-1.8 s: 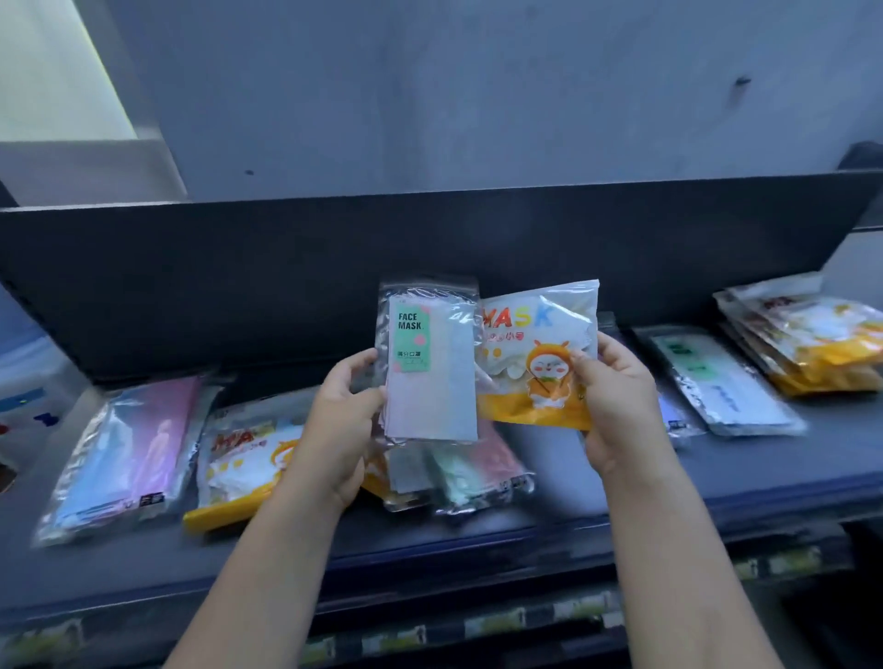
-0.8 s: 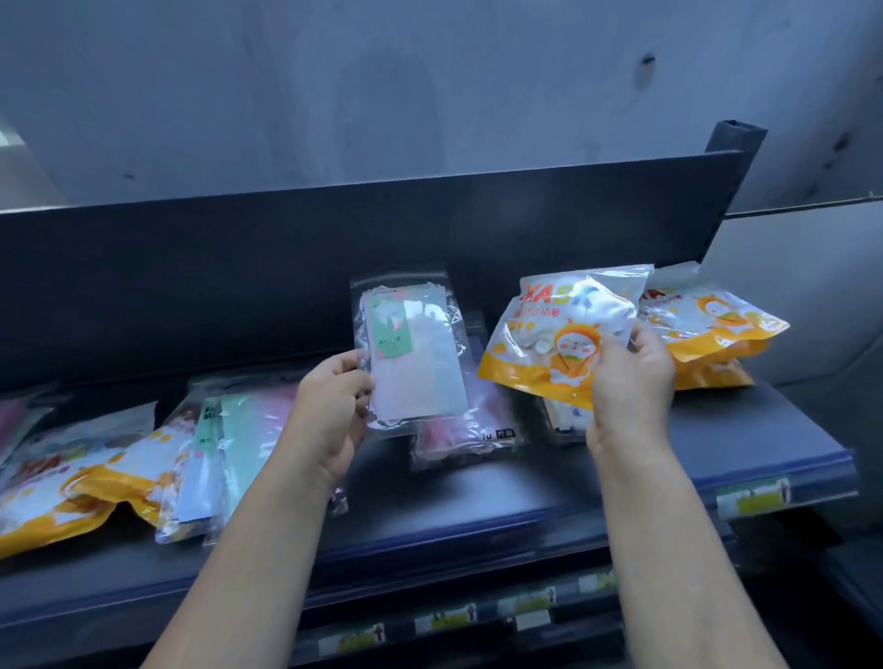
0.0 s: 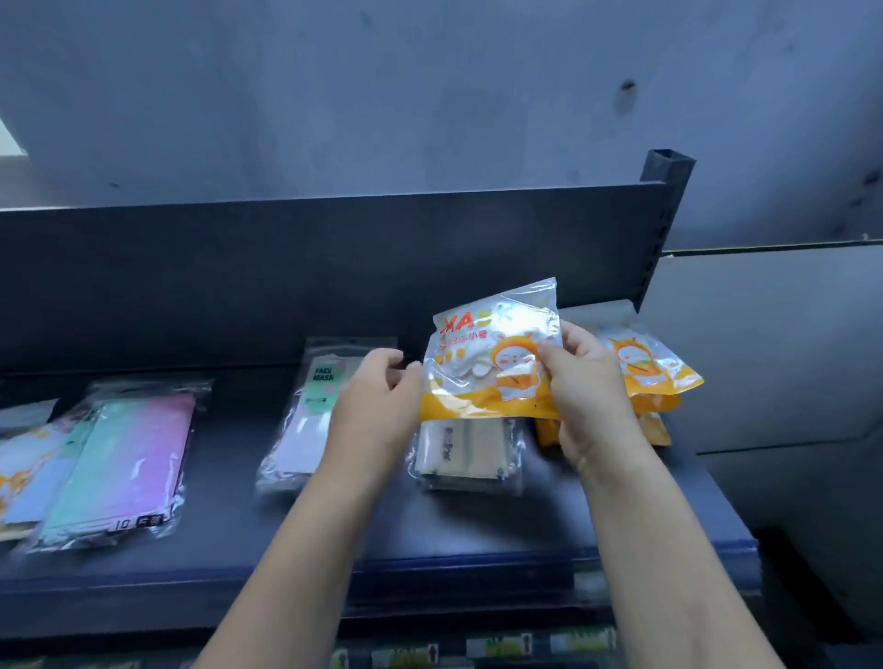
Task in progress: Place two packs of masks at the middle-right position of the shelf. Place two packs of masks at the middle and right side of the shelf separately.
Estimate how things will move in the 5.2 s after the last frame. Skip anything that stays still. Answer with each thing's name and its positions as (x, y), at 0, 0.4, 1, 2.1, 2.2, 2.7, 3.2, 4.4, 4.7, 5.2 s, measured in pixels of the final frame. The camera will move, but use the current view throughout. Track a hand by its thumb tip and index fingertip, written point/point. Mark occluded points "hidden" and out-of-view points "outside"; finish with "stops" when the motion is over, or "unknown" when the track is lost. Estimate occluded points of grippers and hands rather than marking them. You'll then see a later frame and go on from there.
yellow cartoon mask pouch: (494, 355) (590, 338) (587, 346) (581, 338) stops
left hand: (415, 366)/(412, 361) (552, 369)/(550, 351) (581, 361)/(561, 333) (290, 343)/(268, 312) (230, 345)/(218, 317) (70, 404)/(71, 372) outside outside outside outside
right hand: (533, 345)/(518, 329) (644, 319)/(643, 310) (627, 334)/(642, 327) (340, 334)/(379, 312) (285, 343)/(330, 318) (106, 404)/(166, 369) outside/(30, 385) outside outside outside

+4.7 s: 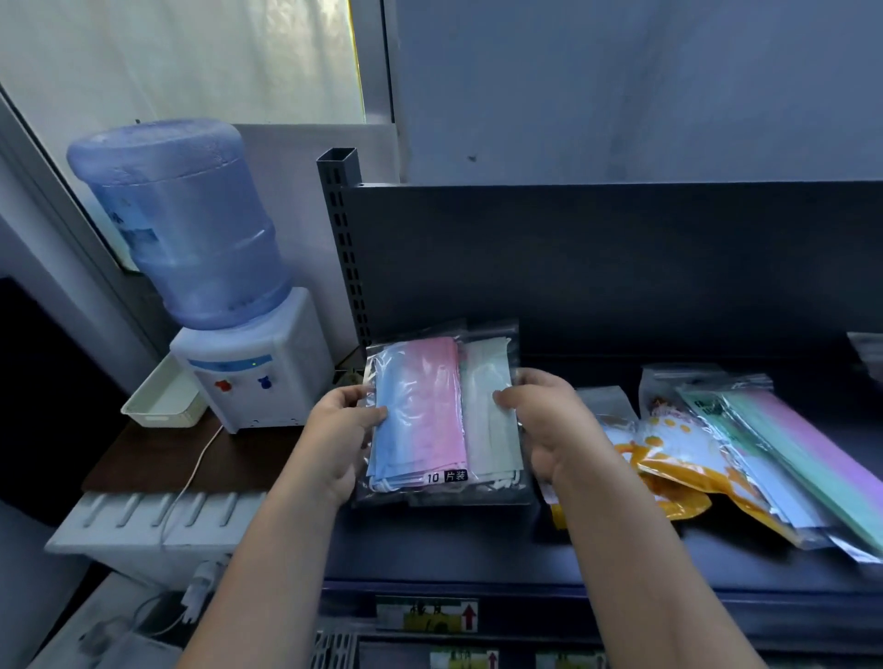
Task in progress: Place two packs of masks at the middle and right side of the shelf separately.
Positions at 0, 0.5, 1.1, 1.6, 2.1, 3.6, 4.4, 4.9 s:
blue-pink gradient mask pack: (417, 412) (483, 388) (699, 384) (807, 403) (869, 395) outside outside outside
pale green mask pack with green label: (486, 411) (578, 383) (788, 382) (873, 418) outside outside outside outside
left hand: (382, 416)/(379, 397) (443, 393)/(444, 365) (688, 386)/(683, 357) (827, 413)/(818, 378) outside outside outside outside
right hand: (502, 407)/(493, 400) (627, 362)/(610, 351) outside outside outside outside outside outside

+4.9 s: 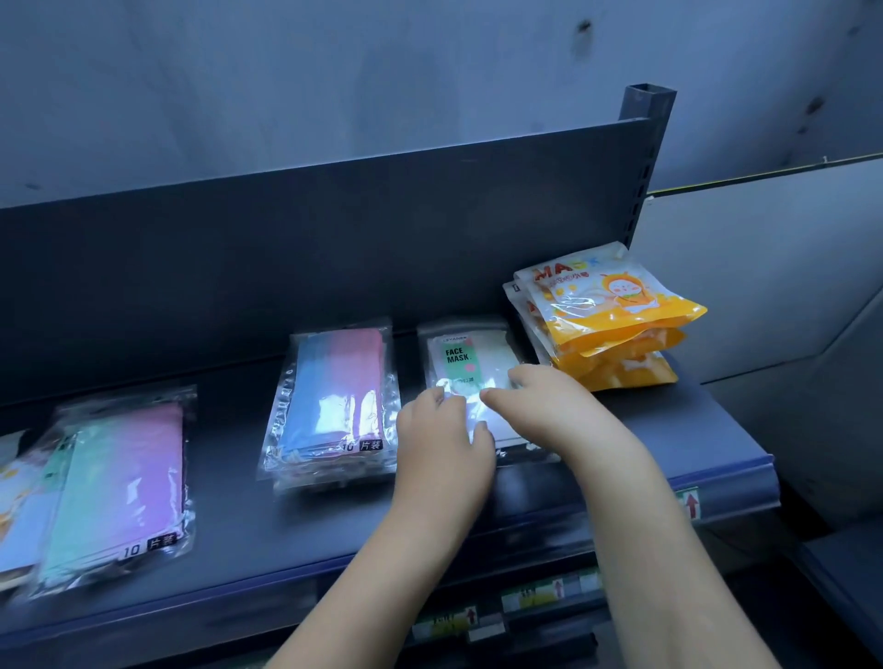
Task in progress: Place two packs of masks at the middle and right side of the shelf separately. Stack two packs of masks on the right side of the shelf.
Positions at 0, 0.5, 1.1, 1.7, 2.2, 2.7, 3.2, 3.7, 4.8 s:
yellow cartoon mask pouch: (14, 499) (14, 499) (14, 499) (14, 499) outside outside outside outside (61, 389)
left hand: (474, 430)/(466, 431) (481, 417)/(457, 399) (248, 396)/(222, 367) outside outside outside outside outside outside
right hand: (489, 387)/(507, 401) (484, 389)/(498, 394) (279, 392)/(313, 337) outside outside outside outside outside (88, 439)/(93, 408)

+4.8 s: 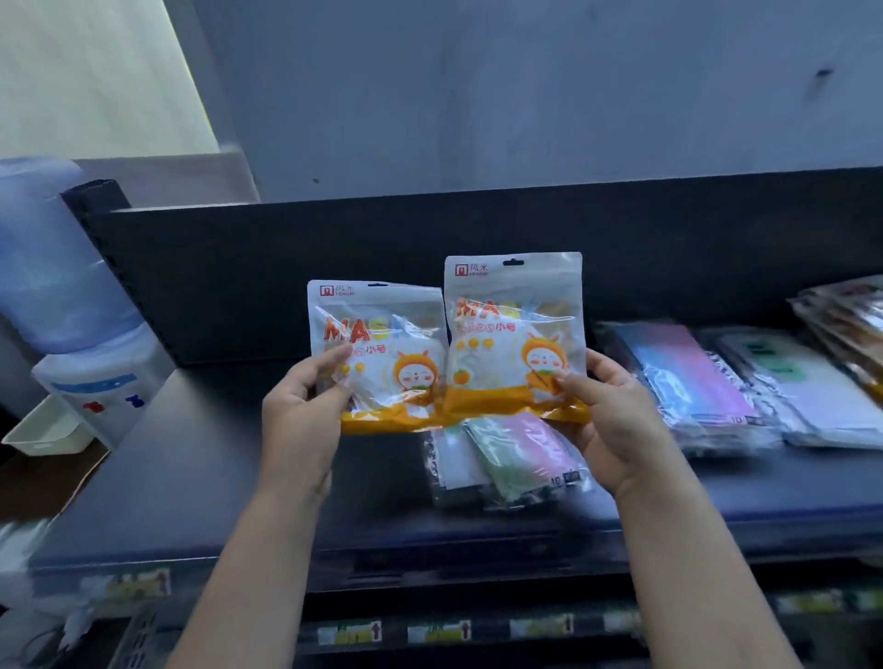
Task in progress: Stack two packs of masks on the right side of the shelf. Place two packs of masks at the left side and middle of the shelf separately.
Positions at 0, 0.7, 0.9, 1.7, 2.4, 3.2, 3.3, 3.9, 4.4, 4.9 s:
yellow cartoon mask pouch: (378, 356) (576, 341) (610, 320) (793, 312) outside outside outside stops
yellow cartoon mask pouch: (515, 338) (767, 324) (808, 311) outside outside hidden hidden hidden hidden hidden
left hand: (351, 381)/(349, 346) (558, 368)/(556, 332) (594, 347)/(595, 314) (808, 339)/(790, 309) outside outside outside outside (808, 323)/(748, 289) (538, 405)/(494, 378)
right hand: (554, 379)/(550, 355) (826, 360)/(811, 341) (866, 343)/(856, 327) outside outside outside outside outside (874, 312)/(847, 279) (604, 406)/(592, 372)

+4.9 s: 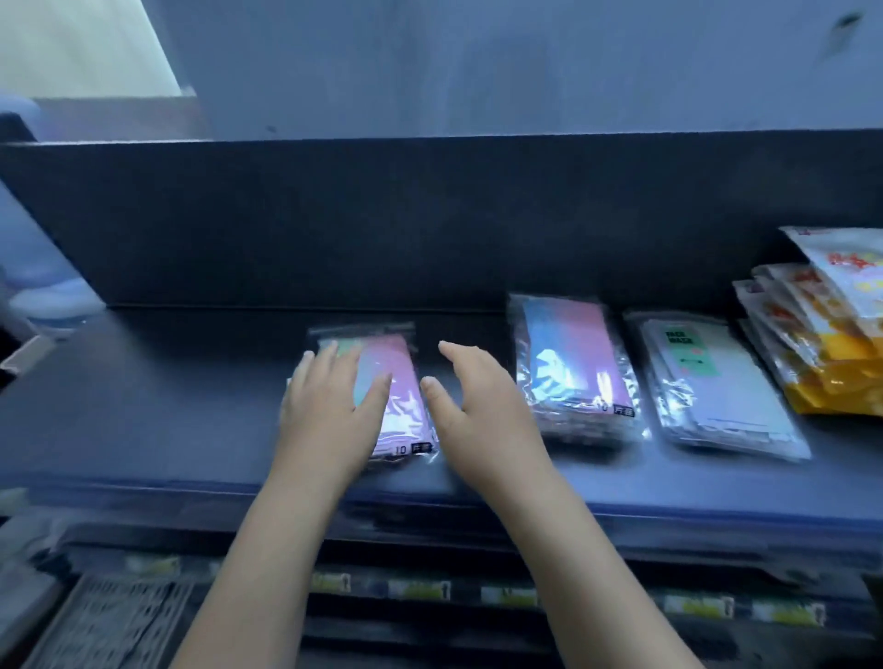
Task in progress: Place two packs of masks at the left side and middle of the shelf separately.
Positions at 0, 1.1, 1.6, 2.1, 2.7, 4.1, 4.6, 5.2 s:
green-pink gradient mask pack: (384, 393) (348, 362) (467, 301) (588, 323) (586, 332) (586, 332) (577, 332) (562, 342)
white mask pack with green label: hidden (267, 339) (329, 304) (391, 274) (488, 292) (713, 367) stops
left hand: (381, 373)/(354, 342) (277, 416)/(273, 369) (300, 349)/(303, 313) (374, 326)/(376, 294) (461, 321)/(429, 289) (700, 372)/(672, 337) (566, 325)/(526, 319) (535, 348)/(528, 320)
right hand: (430, 379)/(441, 343) (332, 425)/(396, 361) (498, 331)/(497, 304) (629, 354)/(612, 312) (589, 350)/(587, 294) (739, 363)/(739, 348) (594, 335)/(613, 303) (586, 352)/(604, 327)

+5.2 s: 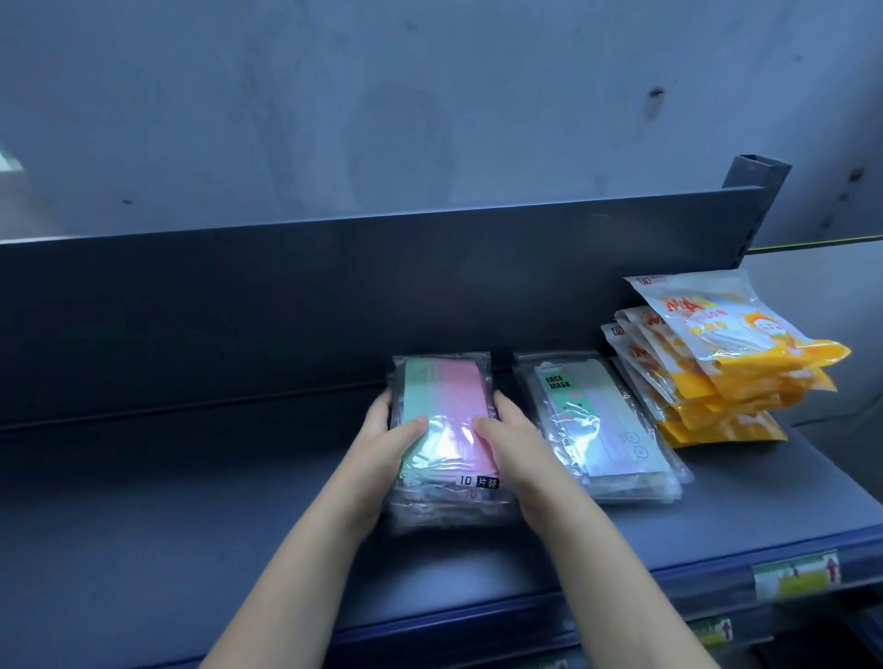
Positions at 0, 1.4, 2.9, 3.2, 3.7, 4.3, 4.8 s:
green-pink gradient mask pack: (444, 423) (326, 446) stops
white mask pack with green label: (596, 423) (596, 423) (596, 423) (596, 416) (541, 426) (503, 428) (491, 428)
pink-purple gradient mask pack: (448, 513) (333, 540) (318, 541) stops
left hand: (424, 426)/(416, 395) (290, 418)/(283, 396) (580, 411)/(556, 378) (586, 422)/(564, 388) (507, 428)/(482, 385) (464, 425)/(429, 390) (460, 412)/(425, 381)
right hand: (475, 423)/(494, 389) (371, 395)/(358, 409) (606, 416)/(598, 395) (603, 421)/(593, 400) (570, 390)/(562, 371) (522, 401)/(515, 374) (499, 395)/(512, 357)

